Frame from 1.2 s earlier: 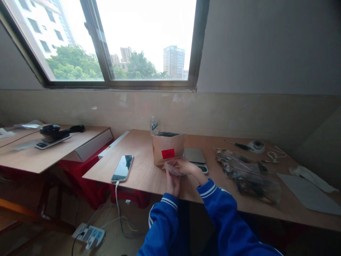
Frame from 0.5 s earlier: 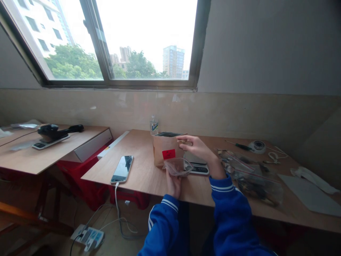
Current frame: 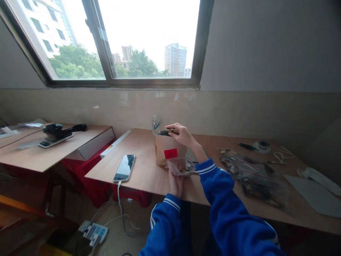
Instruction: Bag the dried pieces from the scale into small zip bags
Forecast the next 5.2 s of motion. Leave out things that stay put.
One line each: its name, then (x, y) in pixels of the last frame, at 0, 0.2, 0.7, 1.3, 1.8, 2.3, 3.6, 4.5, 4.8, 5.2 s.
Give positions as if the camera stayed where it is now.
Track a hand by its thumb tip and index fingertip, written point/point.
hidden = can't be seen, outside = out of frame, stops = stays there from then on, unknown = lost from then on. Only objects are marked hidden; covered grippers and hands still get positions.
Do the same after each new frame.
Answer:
bunch of dark dried pieces: hidden hidden hidden hidden hidden hidden (184, 166) (188, 151) (182, 128) (176, 127)
right hand: (169, 133)/(165, 129) (170, 133)/(165, 128) (182, 161)/(174, 164) (182, 176)/(175, 170) (180, 172)/(175, 164) (183, 178)/(177, 172) (182, 168)/(179, 167) (190, 149)/(193, 150) (185, 127)/(188, 127) (177, 128)/(179, 127)

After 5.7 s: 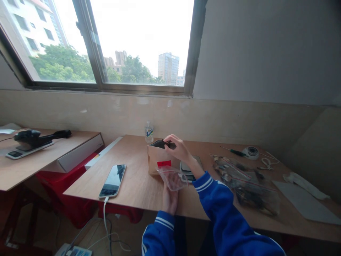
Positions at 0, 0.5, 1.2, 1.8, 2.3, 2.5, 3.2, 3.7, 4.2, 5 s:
small clear zip bag: (173, 178) (173, 177) (169, 177) (177, 179) (178, 179) (179, 178) (188, 181) (192, 195) (186, 197) (164, 193)
left hand: (168, 178)/(169, 173) (168, 178)/(169, 171) (169, 180)/(168, 172) (171, 181)/(170, 176) (172, 180)/(171, 175) (172, 179)/(172, 174) (180, 183)/(181, 181) (182, 193)/(180, 187) (175, 175)/(175, 183) (156, 191)/(150, 179)
right hand: (167, 146)/(164, 144) (165, 148)/(159, 143) (176, 164)/(168, 168) unknown

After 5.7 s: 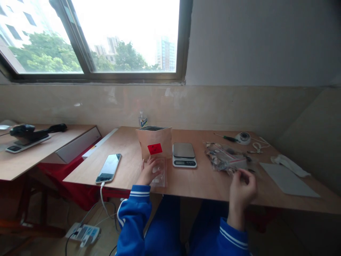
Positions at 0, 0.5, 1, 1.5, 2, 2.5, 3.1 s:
clear zip bag of dried pieces: (239, 173) (177, 177) (174, 174) (180, 169) (200, 169) (179, 163) (165, 158)
left hand: (163, 171)/(163, 163) (171, 165)/(171, 171) (171, 166)/(169, 175) (183, 172)/(182, 177) (180, 168)/(183, 175) (166, 160)/(172, 158) (159, 155)/(166, 152)
right hand: (238, 172)/(237, 169) (183, 174)/(174, 179) (171, 173)/(171, 172) (185, 170)/(185, 175) (223, 166)/(223, 169) (196, 161)/(200, 160) (165, 156)/(168, 153)

